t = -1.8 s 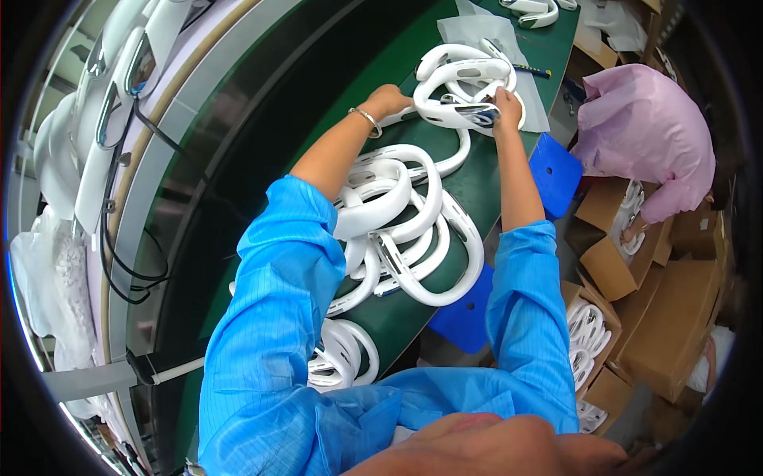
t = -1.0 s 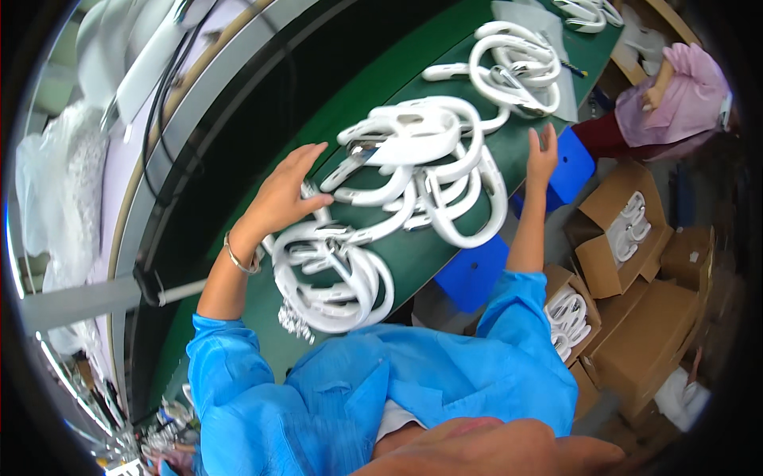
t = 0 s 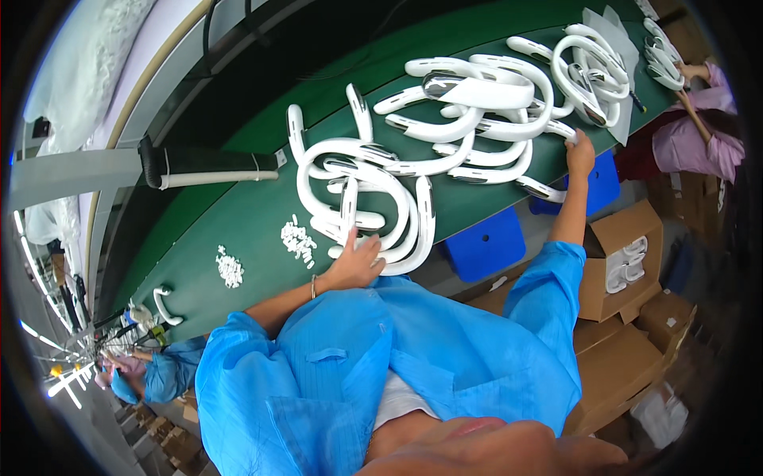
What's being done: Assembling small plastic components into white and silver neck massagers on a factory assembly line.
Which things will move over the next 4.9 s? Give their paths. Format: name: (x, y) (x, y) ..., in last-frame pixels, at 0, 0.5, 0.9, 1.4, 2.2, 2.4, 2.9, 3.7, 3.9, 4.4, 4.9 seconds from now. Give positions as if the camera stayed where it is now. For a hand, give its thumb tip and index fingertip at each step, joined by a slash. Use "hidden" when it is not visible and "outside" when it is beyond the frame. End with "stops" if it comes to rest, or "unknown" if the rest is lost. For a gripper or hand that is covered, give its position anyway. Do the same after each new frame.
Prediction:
white and silver neck massager: (556, 157) (613, 158) (549, 75) (557, 80) (550, 76) (550, 76) hidden hidden hidden hidden hidden
white and silver neck massager: (387, 232) (416, 195) (400, 135) (383, 98) (388, 103) (399, 109) (562, 61) hidden hidden hidden hidden
white and silver neck massager: (163, 307) (163, 307) (163, 307) (163, 307) (163, 307) (163, 307) (163, 307) (163, 307) (163, 307) (163, 307) (172, 292)
left hand: (375, 270)/(383, 254) (403, 249)/(412, 237) (422, 183)/(417, 165) (397, 149)/(390, 118) (376, 128)/(376, 116) (370, 149)/(367, 120) (294, 179)/(291, 166) (270, 265)/(264, 256) (256, 281)/(252, 274) (207, 305)/(202, 304) (168, 297)/(164, 296)
right hand: (569, 142)/(579, 130) (632, 138)/(639, 122) (556, 57)/(549, 37) (569, 61)/(567, 37) (409, 109)/(387, 92) (433, 126)/(418, 107) (562, 95)/(571, 80) (575, 91)/(575, 74) (580, 87)/(582, 69) (504, 90)/(520, 63) (248, 247)/(240, 240)

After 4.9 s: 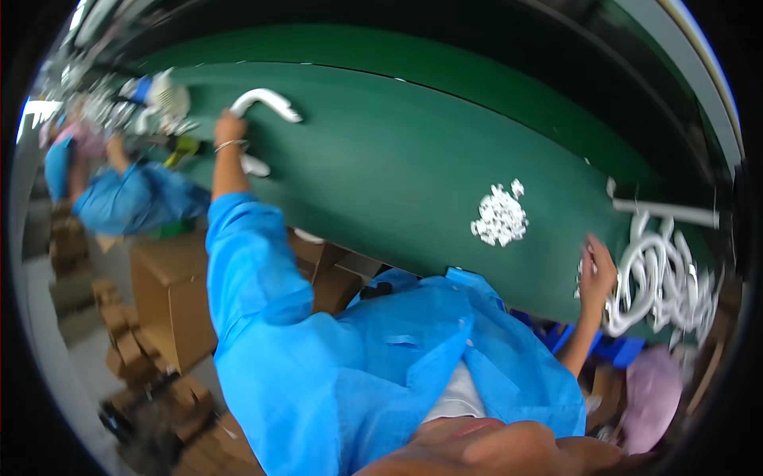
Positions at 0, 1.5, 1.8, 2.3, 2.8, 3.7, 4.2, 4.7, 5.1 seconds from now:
white and silver neck massager: (253, 119) (471, 203) (449, 227) (471, 279) (484, 307) (480, 327) stops
small white plastic piece: hidden (482, 234) (470, 243) (452, 263) (456, 279) hidden hidden hidden hidden
left hand: (237, 118)/(231, 111) (463, 227)/(475, 235) (454, 243)/(466, 222) (453, 277)/(464, 239) (453, 281)/(462, 251) (455, 296)/(465, 263) (457, 291)/(465, 265) (457, 292)/(465, 267) (463, 295)/(470, 265)
right hand: (588, 250)/(591, 237) (491, 235)/(487, 231) (474, 250)/(477, 241) (461, 269)/(458, 266) (458, 281)/(467, 271) (458, 297)/(465, 290) (458, 294)/(466, 285) (458, 295)/(466, 283) (464, 297)/(473, 283)

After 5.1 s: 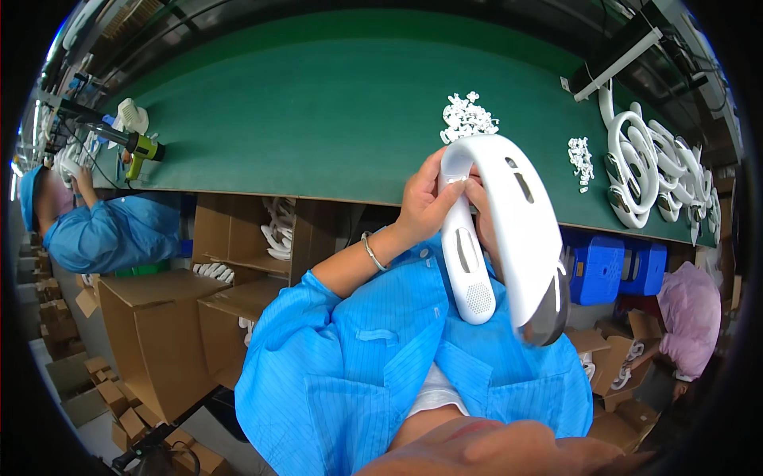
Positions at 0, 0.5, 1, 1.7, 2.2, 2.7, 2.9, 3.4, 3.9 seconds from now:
white and silver neck massager: (501, 214) (495, 221) (505, 208) (506, 212) (509, 211) (510, 217) (498, 215) (449, 217) (497, 210)
left hand: (462, 186)/(455, 147) (461, 188)/(458, 146) (464, 196)/(463, 151) (464, 193)/(463, 153) (467, 194)/(467, 156) (463, 194)/(462, 160) (463, 191)/(463, 155) (444, 181)/(455, 185) (507, 192)/(509, 173)
right hand: (464, 189)/(467, 169) (472, 190)/(484, 163) (472, 194)/(469, 184) (469, 193)/(467, 174) (474, 187)/(472, 163) (474, 189)/(474, 162) (478, 188)/(475, 162) (577, 189)/(583, 182) (582, 192)/(588, 183)

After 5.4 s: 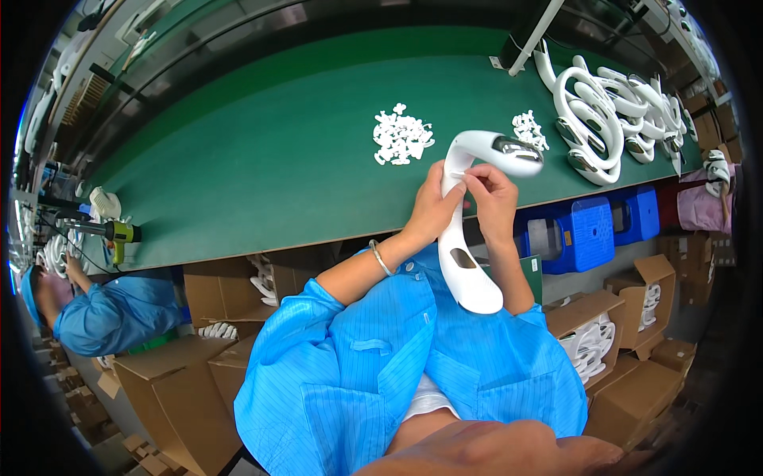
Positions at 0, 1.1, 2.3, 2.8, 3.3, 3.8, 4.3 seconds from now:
white and silver neck massager: (471, 202) (439, 166) (560, 179) (619, 113) (587, 97) stops
left hand: (460, 183)/(456, 165) (455, 159)/(459, 154) (542, 180)/(541, 148) (422, 194)/(422, 173) (413, 193)/(410, 175) (416, 191)/(409, 159) (410, 155)/(398, 110)
right hand: (467, 177)/(467, 172) (488, 181)/(475, 171) (592, 224)/(578, 209) (629, 122)/(632, 127) (612, 143)/(619, 141) (520, 154)/(550, 138) (515, 120)/(534, 108)

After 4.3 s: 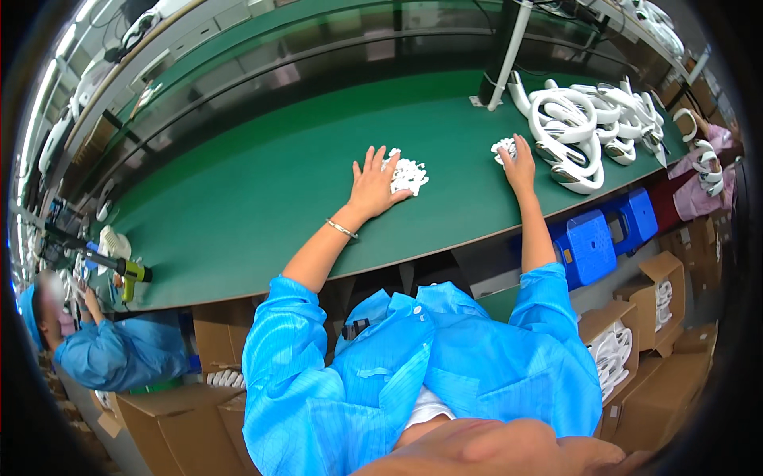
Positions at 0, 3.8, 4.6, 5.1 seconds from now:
left hand: (409, 194)/(395, 154) (351, 160)/(352, 155) (381, 349)/(380, 353) (372, 360)/(371, 364)
right hand: (501, 151)/(517, 137) (603, 6)/outside (515, 147)/(516, 136) (506, 137)/(509, 129)

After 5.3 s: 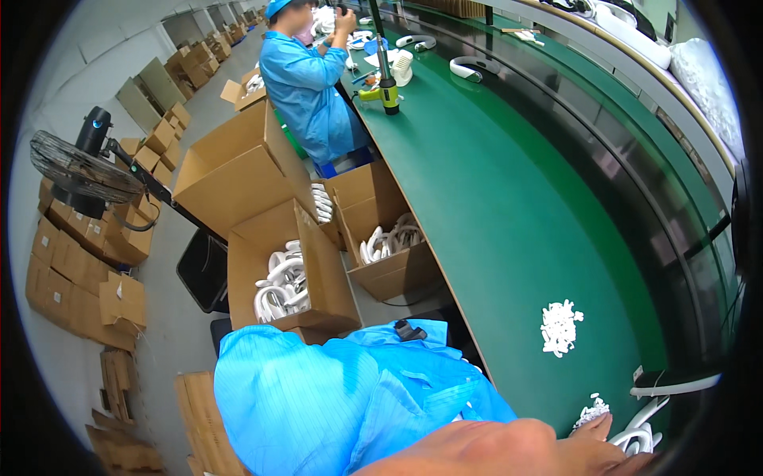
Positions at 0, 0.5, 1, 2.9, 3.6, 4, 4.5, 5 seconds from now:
white and silver neck massager: (469, 68) (469, 68) (469, 68) (513, 109) (553, 132) (568, 179) (549, 276) (547, 297)
small white plastic piece: hidden hidden hidden (586, 328) (600, 337) (609, 307) (536, 279) (533, 299)
left hand: (371, 341)/(367, 341) (374, 354)/(371, 354) (358, 301)/(361, 303) (498, 108)/(490, 96) (533, 141)/(538, 142) (552, 213)/(557, 219) (536, 286)/(551, 267) (534, 298)/(547, 283)
right hand: (607, 415)/(613, 415) (614, 420)/(619, 418) (606, 404)/(613, 400) (590, 331)/(589, 329) (599, 341)/(605, 334) (610, 312)/(615, 306) (543, 287)/(544, 281) (534, 306)/(547, 295)

